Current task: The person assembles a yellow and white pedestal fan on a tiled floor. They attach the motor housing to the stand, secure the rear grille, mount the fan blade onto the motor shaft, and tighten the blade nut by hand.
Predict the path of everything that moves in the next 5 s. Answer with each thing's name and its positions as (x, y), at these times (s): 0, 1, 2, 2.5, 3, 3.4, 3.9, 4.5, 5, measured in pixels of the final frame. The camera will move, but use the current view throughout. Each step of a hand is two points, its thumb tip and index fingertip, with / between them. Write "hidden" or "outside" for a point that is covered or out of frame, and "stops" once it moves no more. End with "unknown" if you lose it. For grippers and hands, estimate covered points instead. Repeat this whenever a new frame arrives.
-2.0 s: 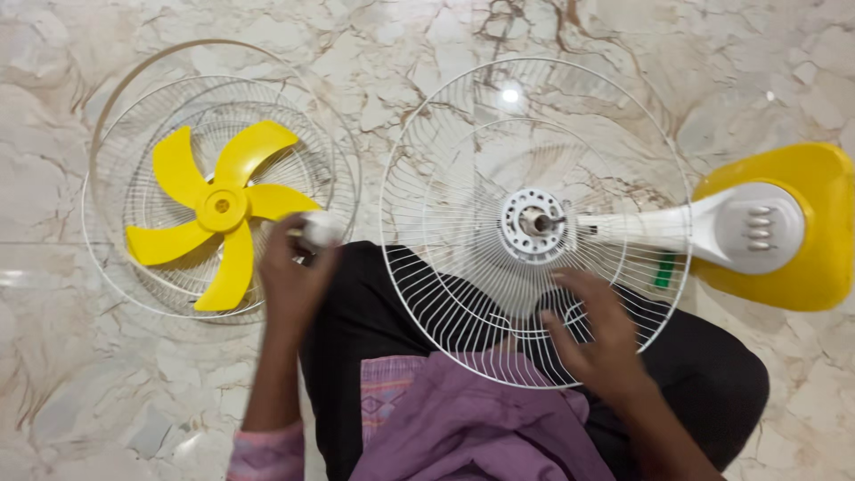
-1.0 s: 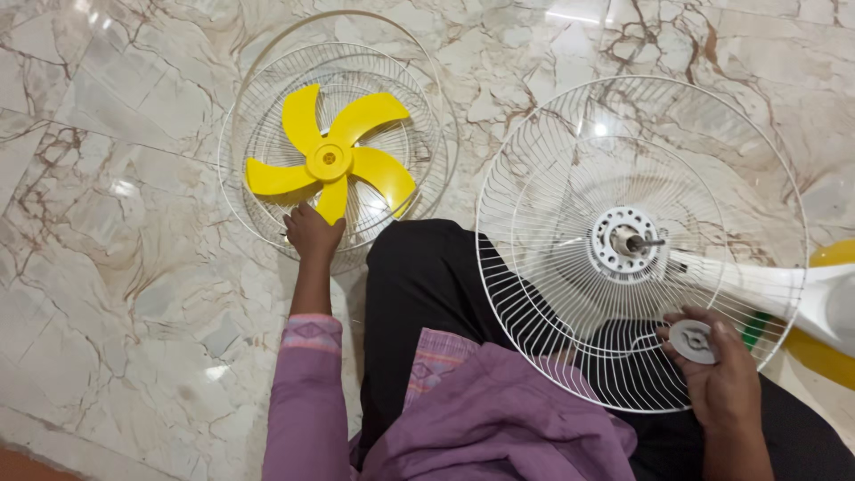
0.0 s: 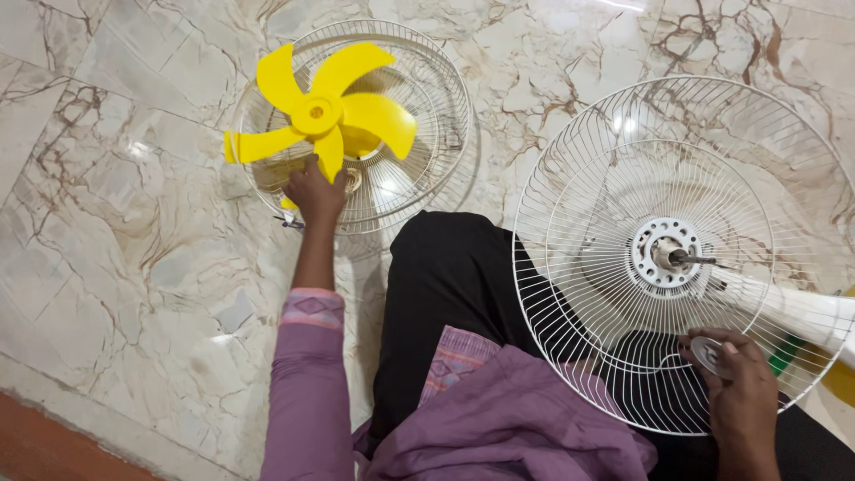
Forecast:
yellow five-blade fan propeller: (317, 114) (325, 132) stops
white blade cap nut: (709, 355) (659, 359) hidden hidden hidden hidden hidden hidden outside
white grille locking ring nut: (349, 178) (375, 171) (712, 255) (685, 251) (678, 250) (674, 253) (668, 252) (665, 250) (679, 251)
white wire rear fan grille: (665, 254) (665, 254) (637, 244) (640, 245) (628, 247) stops
left hand: (344, 174)/(315, 156) (383, 180)/(379, 176) (516, 265)/(503, 203) (533, 279)/(508, 223) (635, 274)/(640, 227) (640, 262)/(655, 234) (634, 267)/(639, 242) (633, 265)/(646, 229) (628, 297)/(643, 212)
right hand: (728, 347)/(703, 336) (619, 347)/(628, 332) (682, 278)/(724, 238) (653, 273)/(684, 231) (659, 269)/(684, 233) (654, 264)/(684, 236) (654, 264)/(680, 236) (647, 264)/(680, 249) (671, 284)/(700, 233)

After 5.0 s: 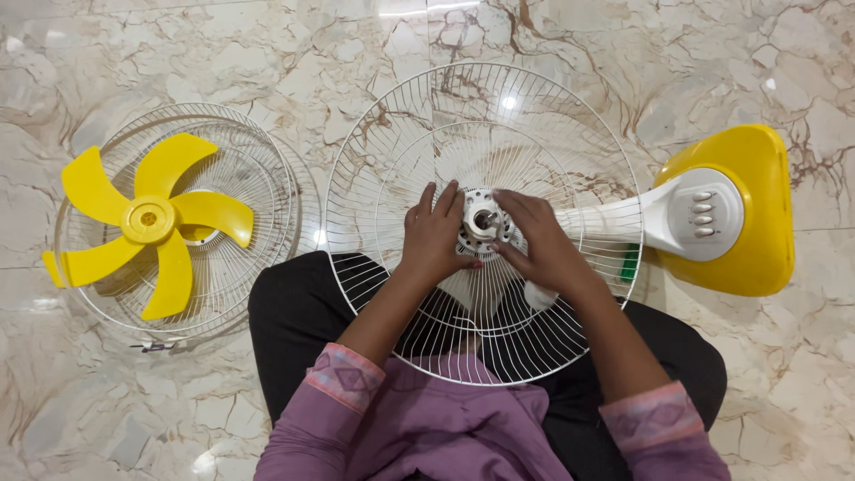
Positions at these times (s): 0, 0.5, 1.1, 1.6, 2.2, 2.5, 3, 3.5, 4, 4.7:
left hand: (478, 271)/(460, 192) (474, 272)/(457, 197) (481, 276)/(461, 198) (483, 275)/(463, 199) (487, 278)/(465, 201) (488, 280)/(466, 204) (489, 273)/(464, 201) (490, 274)/(473, 192) (490, 275)/(472, 201) (497, 272)/(461, 192)
right hand: (494, 250)/(496, 198) (465, 242)/(485, 206) (482, 249)/(474, 200) (474, 247)/(490, 196) (465, 238)/(508, 218) (491, 250)/(477, 207) (467, 240)/(506, 219) (472, 241)/(509, 223) (490, 249)/(496, 200) (470, 225)/(506, 213)

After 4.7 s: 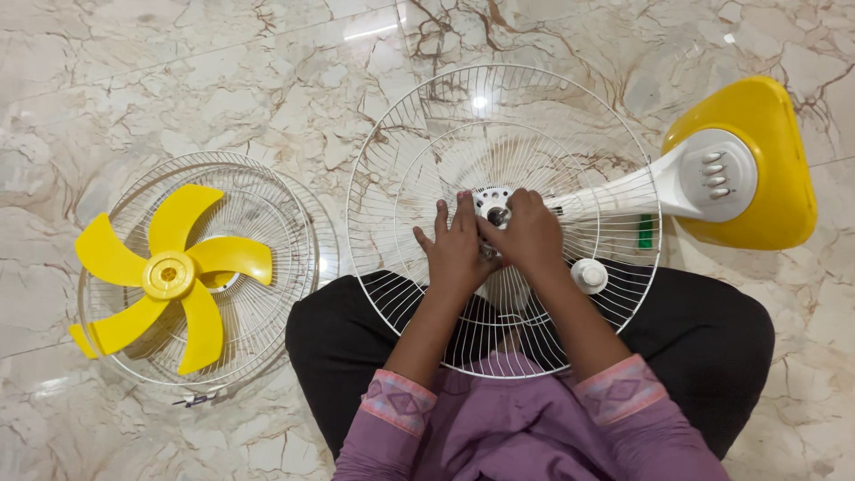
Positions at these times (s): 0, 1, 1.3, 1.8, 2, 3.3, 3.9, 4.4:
right hand: (479, 223)/(511, 206) (492, 240)/(503, 200) (493, 241)/(496, 200) (473, 221)/(510, 195) (495, 245)/(490, 200) (476, 223)/(509, 210) (491, 244)/(481, 208) (478, 232)/(506, 205)

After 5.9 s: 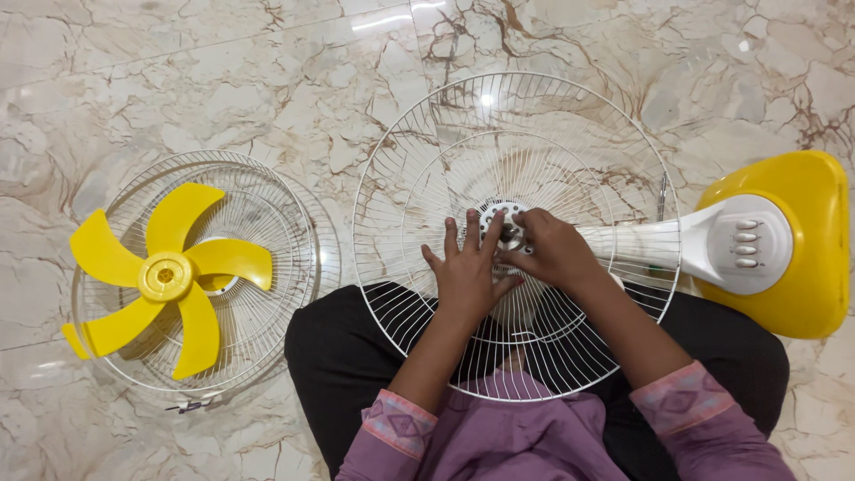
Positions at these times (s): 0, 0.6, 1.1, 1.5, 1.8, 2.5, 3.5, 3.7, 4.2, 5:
white grille locking ring nut: (509, 235) (510, 233) (509, 233) (508, 231) (508, 229) (507, 229) (517, 233) (512, 230) (523, 219) (517, 221)
left hand: (521, 285)/(499, 215) (521, 285)/(486, 211) (524, 282)/(473, 211) (523, 280)/(480, 217) (527, 280)/(475, 210) (525, 279)/(468, 210) (517, 299)/(485, 215) (516, 296)/(480, 212) (513, 282)/(485, 210) (236, 309)/(184, 314)
right hand: (503, 257)/(520, 221) (497, 256)/(528, 226) (501, 251)/(507, 212) (490, 242)/(524, 211) (509, 253)/(498, 215) (508, 255)/(505, 209) (515, 257)/(519, 218) (509, 252)/(519, 215) (509, 237)/(538, 224) (599, 285)/(609, 247)

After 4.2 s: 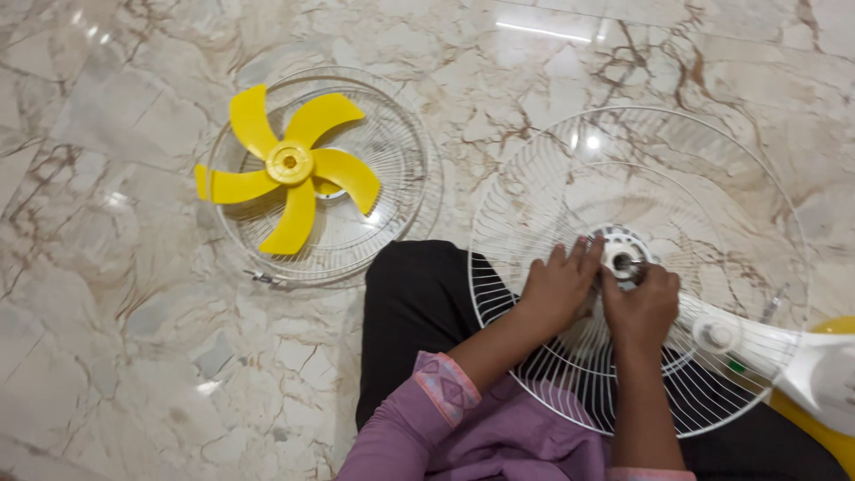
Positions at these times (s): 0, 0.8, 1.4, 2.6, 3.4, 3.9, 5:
yellow five-blade fan propeller: (290, 163) (279, 160) (278, 134) (672, 278) (667, 273) (659, 275) (659, 278)
left hand: (590, 313)/(598, 234) (315, 224)/(272, 207) (289, 196)/(289, 190) (563, 370)/(579, 297) (557, 357)/(575, 290) (556, 362)/(571, 294) (554, 367)/(568, 298)
right hand: (603, 271)/(638, 271) (669, 357)/(698, 326) (665, 351)/(694, 322) (676, 366)/(712, 331) (670, 357)/(695, 329) stops

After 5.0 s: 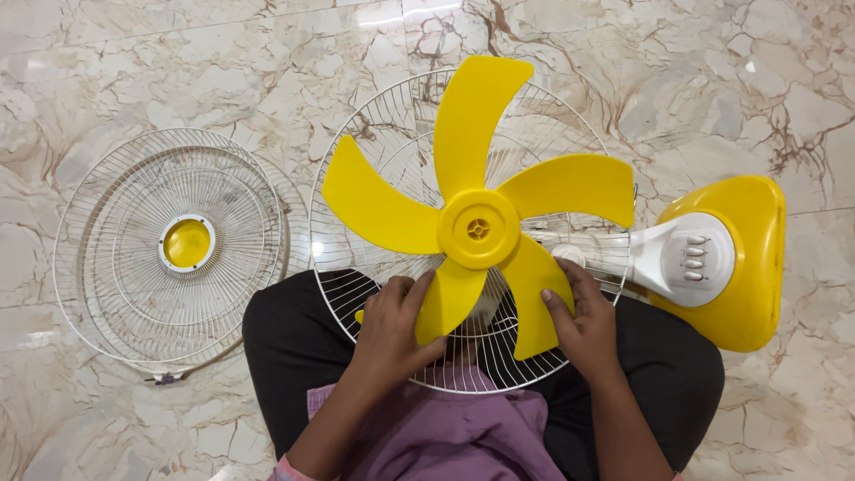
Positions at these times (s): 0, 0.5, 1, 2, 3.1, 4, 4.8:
yellow five-blade fan propeller: (478, 228) (487, 226) (513, 218) (479, 318) (491, 234) (486, 219) (484, 223)
left hand: (441, 342)/(428, 273) (449, 336)/(437, 269) (412, 290)/(439, 244) (400, 386)/(432, 323) (442, 321)/(425, 273) (450, 315)/(434, 270) (483, 267)/(484, 190)
right hand: (547, 293)/(556, 262) (560, 295)/(571, 268) (615, 295)/(623, 298) (583, 403)/(581, 386) (569, 289)/(569, 268) (557, 274)/(561, 244) (569, 282)/(559, 256)

